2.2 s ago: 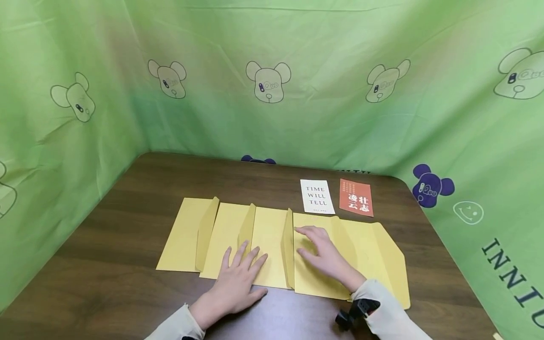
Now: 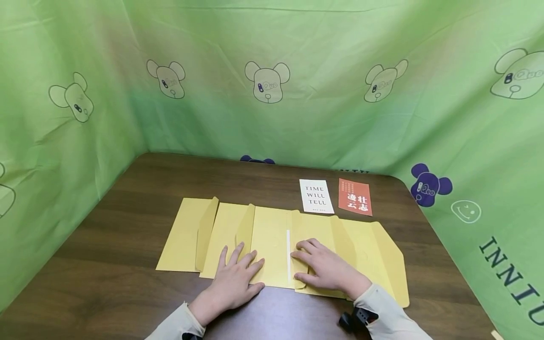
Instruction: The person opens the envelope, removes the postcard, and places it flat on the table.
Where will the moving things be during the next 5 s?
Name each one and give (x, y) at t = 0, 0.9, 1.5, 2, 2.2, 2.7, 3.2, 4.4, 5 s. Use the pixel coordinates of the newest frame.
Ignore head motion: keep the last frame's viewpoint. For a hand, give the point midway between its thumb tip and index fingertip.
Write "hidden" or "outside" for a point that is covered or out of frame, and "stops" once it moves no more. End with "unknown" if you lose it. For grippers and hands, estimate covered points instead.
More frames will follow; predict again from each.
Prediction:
right hand: (307, 265) (304, 262) (305, 263) (306, 265) (307, 266) (308, 261) (307, 257) (307, 246) (309, 243)

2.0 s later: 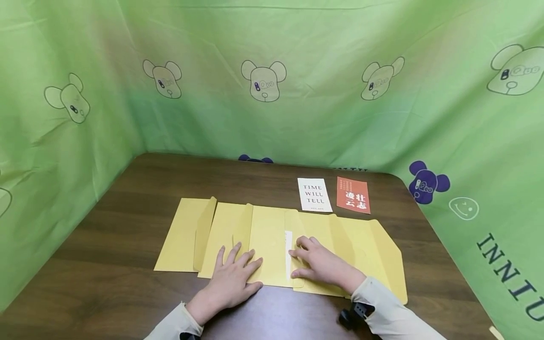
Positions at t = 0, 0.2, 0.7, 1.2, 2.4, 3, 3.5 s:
right hand: (304, 263) (305, 265) (306, 260) (305, 255) (305, 245) (307, 242) (307, 240)

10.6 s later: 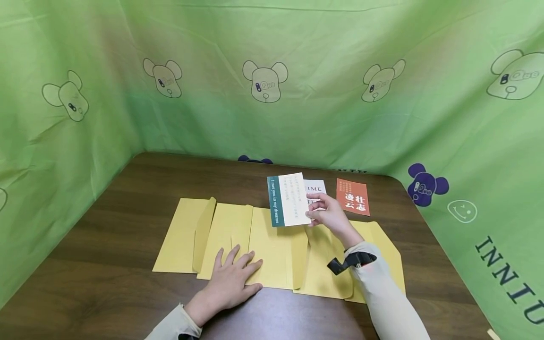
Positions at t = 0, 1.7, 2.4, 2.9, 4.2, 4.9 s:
green and white postcard: (288, 200) (277, 189) stops
right hand: (321, 205) (306, 193) (308, 191) (310, 190) (289, 202) (260, 244)

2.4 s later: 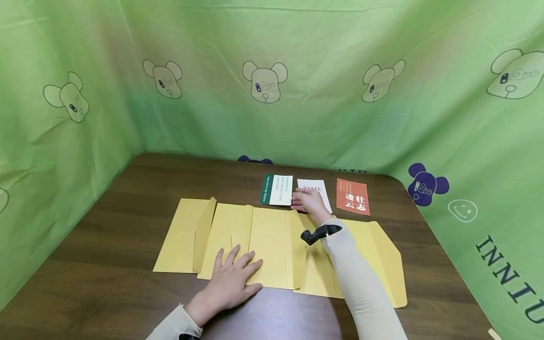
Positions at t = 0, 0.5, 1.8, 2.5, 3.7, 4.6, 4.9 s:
right hand: (308, 191) (310, 190) (289, 202) (260, 244) (250, 275) (263, 277) (264, 277)

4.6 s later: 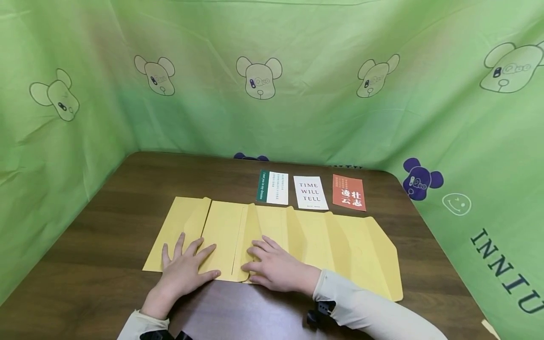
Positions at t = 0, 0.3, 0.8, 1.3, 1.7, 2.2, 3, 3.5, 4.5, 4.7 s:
right hand: (260, 275) (261, 275) (262, 272) (256, 262) stops

